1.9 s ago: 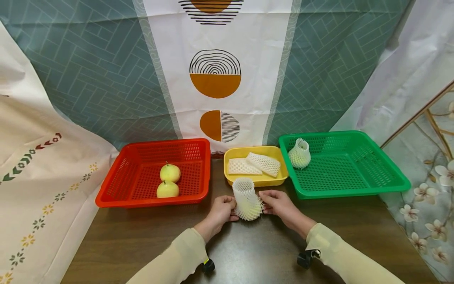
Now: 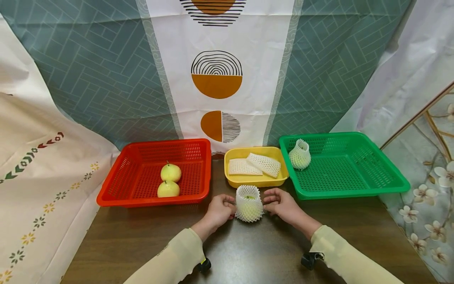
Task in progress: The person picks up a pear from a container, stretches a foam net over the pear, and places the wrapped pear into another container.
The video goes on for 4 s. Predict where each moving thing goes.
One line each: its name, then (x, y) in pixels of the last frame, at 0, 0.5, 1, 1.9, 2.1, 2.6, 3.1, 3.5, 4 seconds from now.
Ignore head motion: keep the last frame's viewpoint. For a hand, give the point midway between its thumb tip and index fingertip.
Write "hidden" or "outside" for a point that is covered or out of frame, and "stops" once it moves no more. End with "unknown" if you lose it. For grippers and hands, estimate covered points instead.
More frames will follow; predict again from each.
yellow pear: (250, 209) (250, 208) (250, 206) (251, 206) (250, 207) (250, 208) (250, 209) (249, 200) (251, 185)
white foam net: (249, 204) (250, 203) (250, 200) (251, 201) (251, 201) (251, 203) (251, 203) (249, 194) (255, 179)
left hand: (233, 206) (245, 206) (248, 206) (249, 206) (249, 207) (249, 210) (249, 209) (245, 199) (238, 181)
right hand: (262, 201) (251, 201) (248, 206) (249, 207) (248, 210) (249, 214) (247, 211) (247, 199) (250, 184)

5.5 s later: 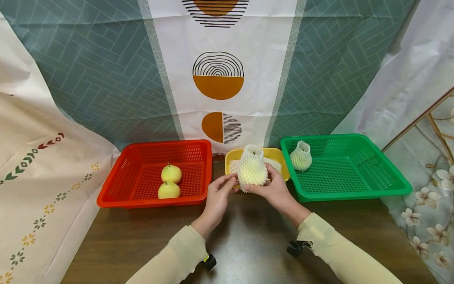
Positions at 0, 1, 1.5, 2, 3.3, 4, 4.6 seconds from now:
yellow pear: (253, 175) (247, 171) (245, 170) (250, 171) (308, 130) (332, 136) (331, 149)
white foam net: (253, 168) (247, 165) (245, 164) (252, 165) (311, 122) (337, 131) (333, 144)
left hand: (236, 177) (232, 172) (235, 170) (238, 170) (293, 175) (295, 180) (295, 180)
right hand: (249, 174) (254, 168) (249, 167) (248, 169) (308, 128) (331, 131) (333, 146)

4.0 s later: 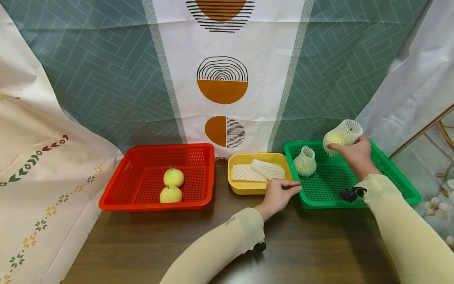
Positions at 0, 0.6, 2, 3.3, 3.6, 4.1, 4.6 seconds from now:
yellow pear: (337, 142) (336, 155) (324, 165) stops
white foam net: (343, 137) (339, 150) (326, 160) stops
left hand: (299, 186) (299, 186) (299, 185) (284, 175) (271, 166) (256, 165) (242, 177)
right hand: (336, 137) (338, 151) (323, 164) (330, 141) (320, 135) (284, 151) (264, 175)

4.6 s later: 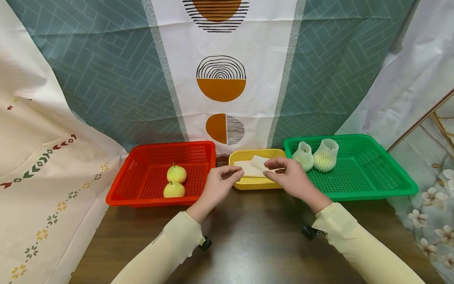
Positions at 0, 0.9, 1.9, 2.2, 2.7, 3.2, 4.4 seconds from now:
left hand: (241, 171) (201, 175) (145, 179) (140, 178) (110, 179) (109, 186) (111, 188)
right hand: (262, 169) (233, 173) (211, 165) (209, 165) (202, 172) (196, 182) (191, 181)

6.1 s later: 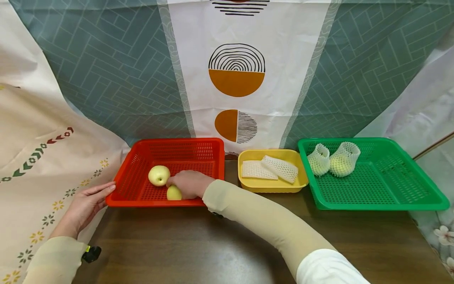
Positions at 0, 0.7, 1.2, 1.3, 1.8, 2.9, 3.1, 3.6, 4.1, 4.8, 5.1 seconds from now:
yellow pear: (175, 193) (185, 192) (193, 184) (194, 181) (219, 173) (251, 192) (251, 193) (251, 194) (259, 207) (268, 212) (269, 210)
yellow pear: (159, 176) (171, 176) stops
left hand: (110, 186) (110, 186) (111, 186) (110, 186) (111, 176) (239, 191) (244, 193) (247, 196) (256, 209) (265, 214) (266, 213)
right hand: (170, 193) (182, 193) (188, 187) (190, 184) (213, 176) (244, 195) (244, 197) (248, 196) (255, 210) (265, 214) (266, 213)

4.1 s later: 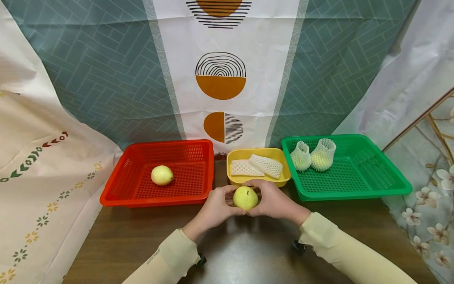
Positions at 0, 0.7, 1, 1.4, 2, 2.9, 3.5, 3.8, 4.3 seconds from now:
yellow pear: (245, 199) (255, 205) stops
left hand: (243, 200) (252, 207) (253, 206) (253, 205) (247, 196) (237, 180) stops
right hand: (242, 202) (252, 206) (253, 205) (253, 202) (253, 197) (259, 166) (262, 167) stops

